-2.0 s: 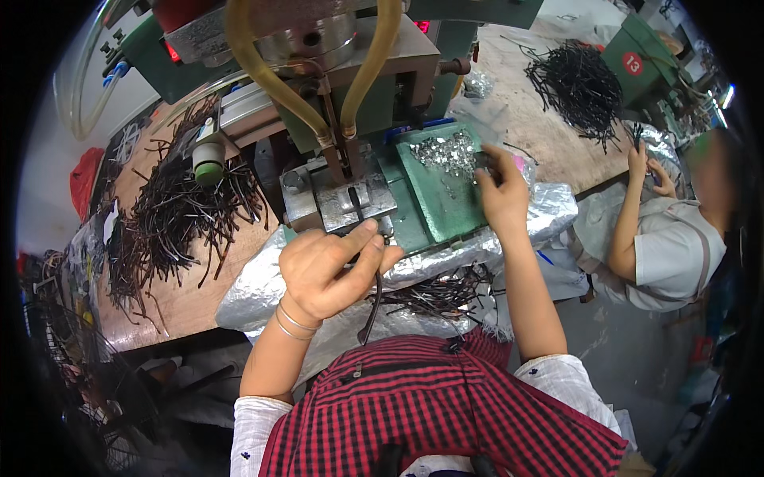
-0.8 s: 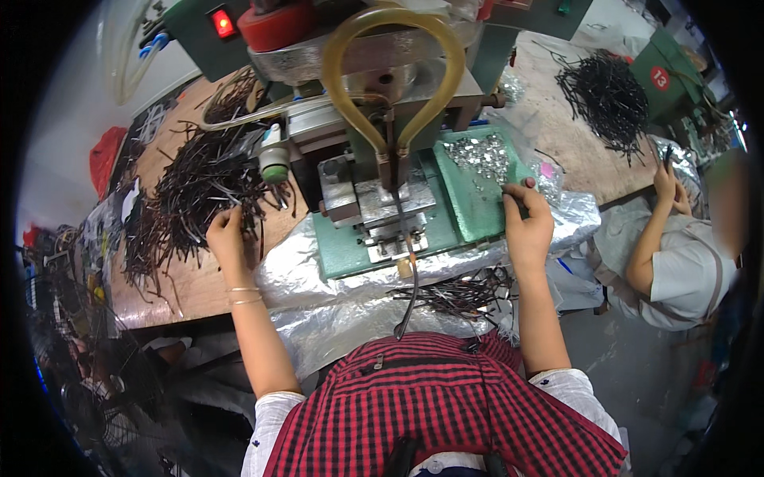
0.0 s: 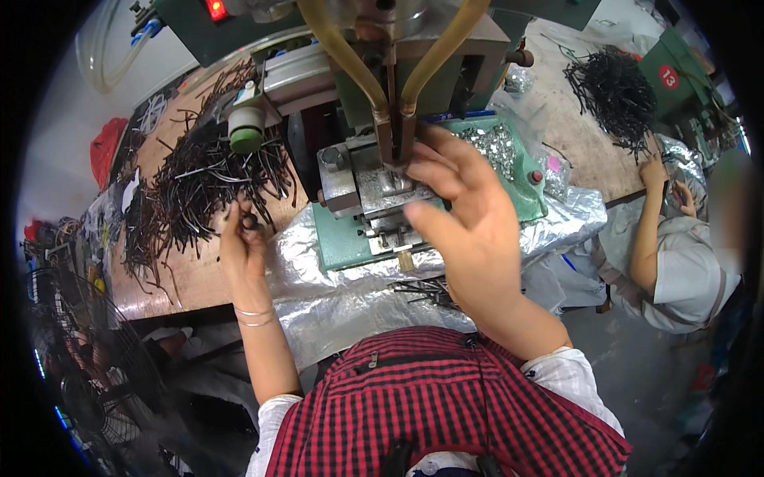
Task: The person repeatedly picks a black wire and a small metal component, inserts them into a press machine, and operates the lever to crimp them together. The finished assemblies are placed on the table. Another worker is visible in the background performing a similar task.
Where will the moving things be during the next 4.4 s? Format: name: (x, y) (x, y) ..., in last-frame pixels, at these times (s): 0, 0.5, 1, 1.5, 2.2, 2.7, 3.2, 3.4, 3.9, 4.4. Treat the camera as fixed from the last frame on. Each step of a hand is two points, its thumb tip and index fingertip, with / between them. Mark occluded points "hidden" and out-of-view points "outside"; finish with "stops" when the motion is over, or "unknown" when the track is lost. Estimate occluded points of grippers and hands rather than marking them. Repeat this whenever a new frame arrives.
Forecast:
dark eyeglass temple arm: (243, 212) (404, 253) (406, 245) (413, 258) (413, 258) (413, 258) hidden hidden hidden hidden
dark eyeglass temple arm: hidden hidden hidden hidden hidden hidden (425, 254) (399, 231) (406, 246) (439, 248)
small metal hinge: hidden hidden hidden hidden (489, 186) (403, 166) hidden hidden hidden hidden
left hand: (230, 205)/(240, 197) (417, 260)/(404, 261) (416, 241)/(404, 259) (336, 284)/(335, 272) (247, 204)/(245, 192) (237, 188)/(237, 179) (414, 221)/(452, 247) (391, 194)/(427, 213) (394, 205)/(430, 225) (258, 248)/(252, 243)
right hand: (408, 208)/(424, 132) (486, 204)/(480, 177) (515, 181)/(513, 161) (502, 190)/(505, 188) (498, 194)/(497, 183) (407, 169)/(428, 127) (484, 186)/(483, 167) (495, 181)/(494, 162) (508, 181)/(507, 171) (510, 191)/(512, 181)

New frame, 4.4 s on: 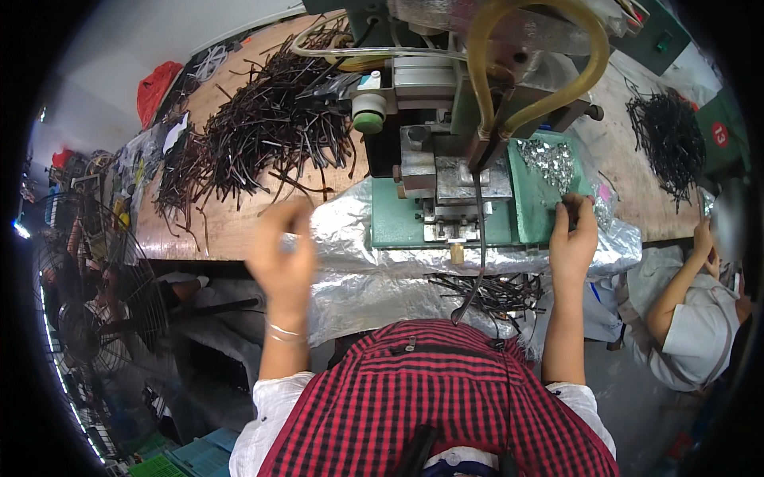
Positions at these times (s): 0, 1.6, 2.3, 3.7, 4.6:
dark eyeglass temple arm: hidden hidden hidden (346, 264) (472, 248)
left hand: (312, 211)/(308, 204) (474, 241)/(480, 244) (382, 276)/(397, 264) (386, 227)/(364, 213) (476, 239)/(473, 234)
right hand: (561, 208)/(565, 199) (557, 178)/(566, 138) (549, 198)/(552, 196) (478, 183)/(505, 132) (545, 194)/(551, 187)

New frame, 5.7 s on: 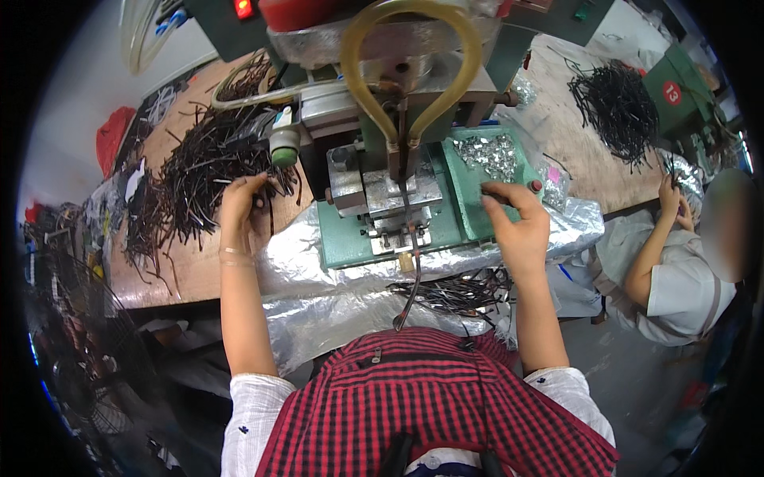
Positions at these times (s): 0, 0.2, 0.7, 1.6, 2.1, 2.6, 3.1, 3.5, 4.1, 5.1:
dark eyeglass temple arm: hidden (281, 194) (222, 170) (411, 257) (412, 254) (412, 251) (412, 251) (412, 251) hidden hidden
dark eyeglass temple arm: hidden hidden hidden hidden hidden hidden (247, 191) (238, 192) (225, 221) (245, 220)
small metal hinge: (482, 193) (428, 164) hidden hidden hidden hidden hidden hidden hidden hidden
small metal hinge: hidden hidden hidden hidden hidden hidden (474, 170) (409, 166) (489, 171) (433, 162)
left hand: (259, 177)/(260, 187) (276, 179)/(276, 181) (238, 154)/(250, 143) (421, 247)/(416, 240) (340, 250)/(337, 237) (239, 203)/(232, 197) (245, 182)/(249, 183) (238, 182)/(245, 182) (228, 206)/(224, 193) (248, 207)/(249, 200)
right hand: (489, 198)/(487, 188) (438, 173)/(440, 160) (407, 171)/(432, 130) (511, 173)/(507, 154) (485, 192)/(486, 191) (487, 181)/(489, 174) (483, 176)/(481, 166) (412, 174)/(436, 130) (488, 186)/(490, 170) (439, 174)/(441, 163)

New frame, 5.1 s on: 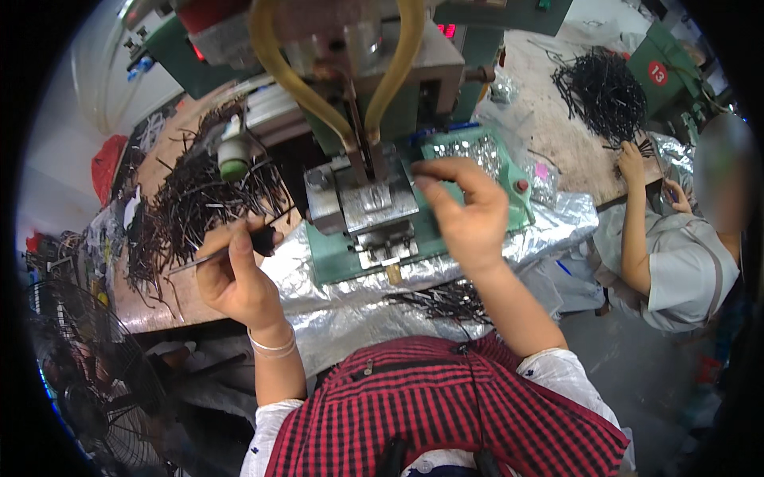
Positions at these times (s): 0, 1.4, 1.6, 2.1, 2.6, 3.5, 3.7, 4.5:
dark eyeglass temple arm: (236, 244) (352, 349) (363, 346) (367, 347) (372, 348) (385, 310) (378, 320) (384, 321)
bunch of dark eyeglass temple arms: (444, 302) (470, 296) (476, 290) (503, 287) hidden hidden hidden hidden
left hand: (238, 233)/(239, 225) (355, 364)/(347, 361) (362, 361)/(352, 360) (362, 361)/(353, 360) (367, 362)/(358, 362) (374, 320)/(373, 315) (373, 329)/(375, 326) (377, 324)/(374, 320)
right hand: (421, 186)/(422, 175) (417, 316)/(416, 291) (436, 304)/(431, 289) (505, 302)/(505, 280) (447, 313)/(442, 305) (456, 272)/(452, 261) (455, 269)/(453, 259) (440, 261)/(443, 253)

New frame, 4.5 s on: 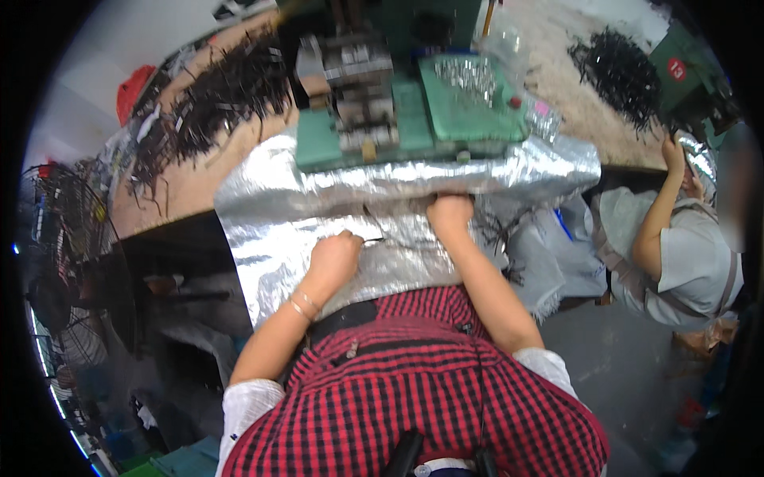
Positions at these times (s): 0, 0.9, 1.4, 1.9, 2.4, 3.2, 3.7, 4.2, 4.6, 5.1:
dark eyeglass temple arm: (362, 241) (355, 96) (362, 104) (365, 101) (365, 101) hidden hidden hidden hidden hidden
brown and black eyeglass temple arm: hidden hidden hidden hidden hidden (232, 70) (349, 93) stops
small metal hinge: hidden hidden hidden (456, 95) (493, 125) hidden hidden hidden hidden hidden
small metal hinge: hidden hidden hidden hidden hidden hidden hidden hidden (449, 98) (409, 69)
left hand: (355, 246)/(353, 243) (367, 116)/(376, 95) (370, 122)/(380, 100) (241, 84)/(240, 80) (264, 114)/(261, 115) (267, 93)/(266, 87) (373, 115)/(366, 97) (265, 128)/(259, 114) (240, 171)/(230, 180) (249, 107)/(245, 102)
right hand: (435, 202)/(438, 196) (450, 89)/(451, 81) (481, 93)/(481, 87) (463, 101)/(464, 93) (493, 131)/(494, 123) (376, 80)/(387, 34) (496, 106)/(496, 95) (493, 128)/(495, 124) (458, 102)/(460, 95) (419, 76)/(421, 66)

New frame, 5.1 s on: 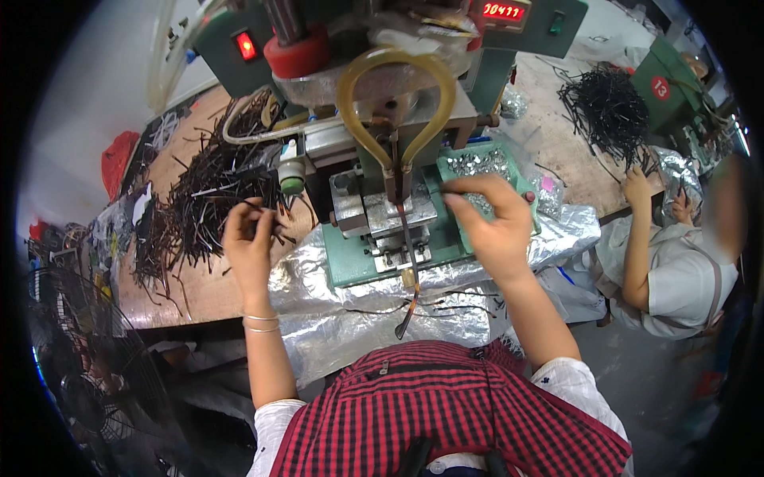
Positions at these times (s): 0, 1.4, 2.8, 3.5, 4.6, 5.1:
brown and black eyeglass temple arm: (263, 212) (412, 269) (416, 267) hidden hidden hidden
left hand: (265, 212)/(259, 205) (416, 253)/(414, 246) (247, 205)/(254, 196) (407, 240)/(428, 257) (247, 259)/(245, 250) (240, 240)/(233, 240)
right hand: (454, 200)/(454, 189) (496, 224)/(497, 214) (420, 190)/(432, 167) (492, 226)/(485, 202) (504, 215)/(505, 209) (514, 219)/(515, 210)

